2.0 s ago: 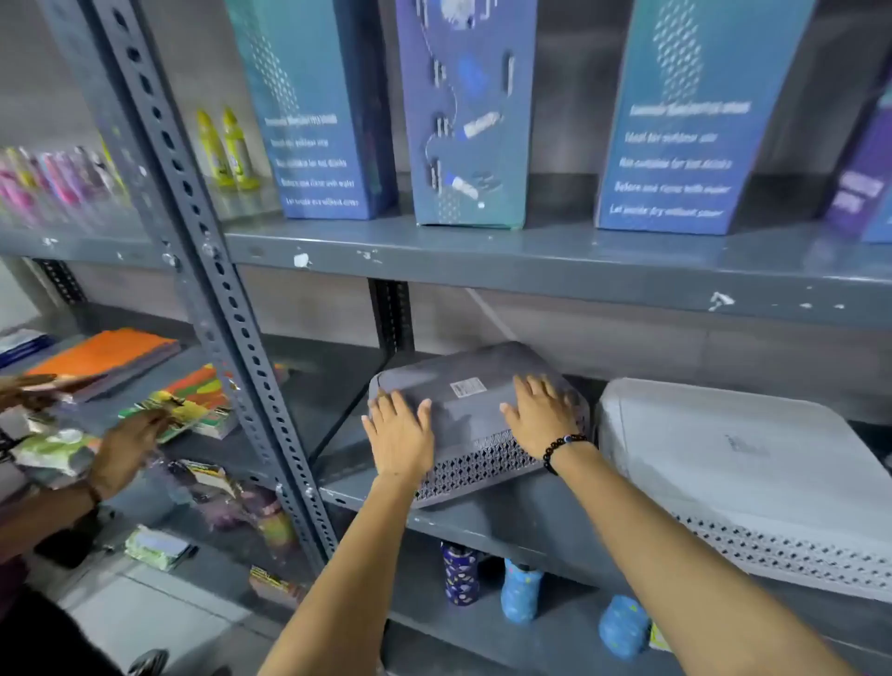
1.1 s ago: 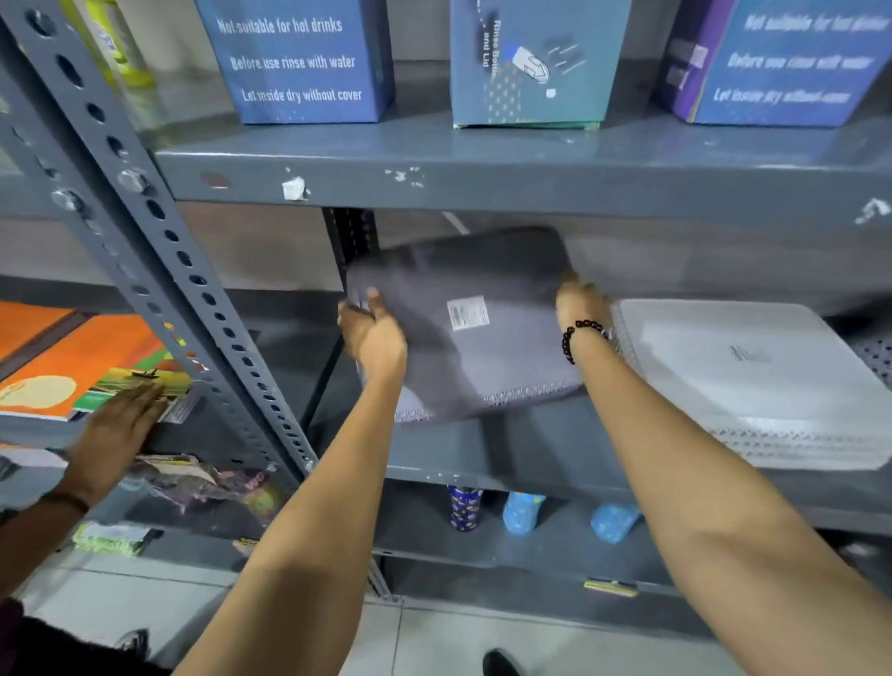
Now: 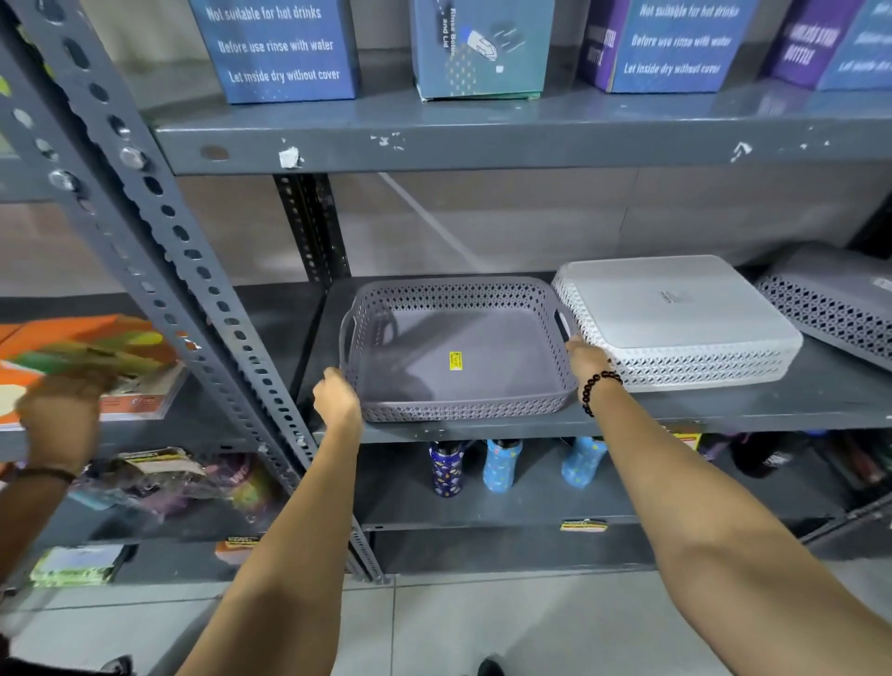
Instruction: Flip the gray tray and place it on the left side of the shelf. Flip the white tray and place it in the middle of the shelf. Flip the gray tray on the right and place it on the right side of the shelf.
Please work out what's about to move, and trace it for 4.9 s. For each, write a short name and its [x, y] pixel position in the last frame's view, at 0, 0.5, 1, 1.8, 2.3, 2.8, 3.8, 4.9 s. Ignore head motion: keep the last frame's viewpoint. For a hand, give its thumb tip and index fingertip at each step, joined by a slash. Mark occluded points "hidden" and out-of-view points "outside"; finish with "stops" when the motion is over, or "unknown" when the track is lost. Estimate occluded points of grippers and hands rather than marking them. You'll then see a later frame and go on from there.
white perforated plastic tray: [676, 321] [676, 321] [663, 325] [692, 272] [681, 331] [675, 338] [650, 340] [650, 340]
gray perforated plastic tray: [836, 301] [836, 301] [836, 301] [836, 301] [836, 301] [836, 301] [847, 314] [881, 264]
left hand: [331, 378]/[350, 380] [394, 324]/[386, 315] [607, 264]/[581, 275] [583, 256]/[597, 261] [595, 343]/[622, 348] [593, 362]/[588, 358] [838, 261]/[803, 262] [795, 230]/[818, 252]
right hand: [570, 338]/[558, 354] [600, 308]/[583, 315] [752, 282]/[759, 282] [855, 254]/[803, 271] [803, 329]/[788, 333] [811, 339]/[789, 334] outside outside

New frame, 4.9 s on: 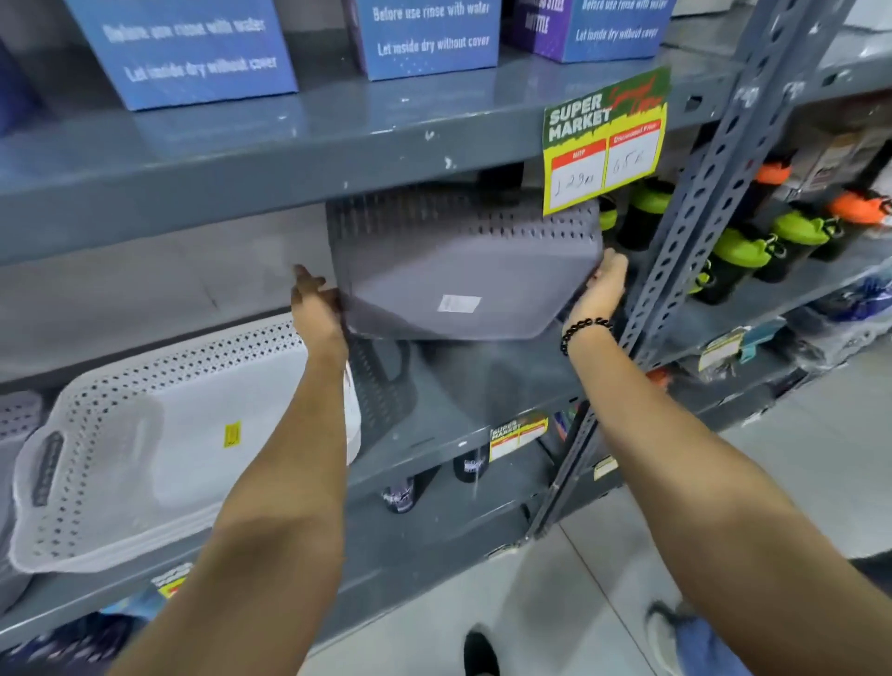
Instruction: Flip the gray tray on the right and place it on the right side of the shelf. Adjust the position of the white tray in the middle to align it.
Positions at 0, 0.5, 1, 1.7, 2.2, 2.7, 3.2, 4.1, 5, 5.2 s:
white perforated plastic tray: [188, 439] [188, 439] [188, 439] [216, 426] [231, 422] [236, 419] [234, 417] [233, 423] stops
gray perforated plastic tray: [463, 265] [470, 338] [466, 346] [480, 339] stops
left hand: [301, 268]/[335, 288] [338, 347]/[342, 346] [345, 359]/[357, 366] [81, 426]/[58, 437] [21, 439]/[4, 428] [18, 478]/[21, 425] [26, 473]/[26, 418] [19, 479]/[22, 423] stops
right hand: [602, 248]/[583, 245] [604, 308]/[584, 317] [586, 337]/[588, 345] [397, 330]/[407, 312] [335, 362]/[343, 330] [352, 372]/[345, 330] [351, 370]/[343, 326] [354, 377]/[345, 329] stops

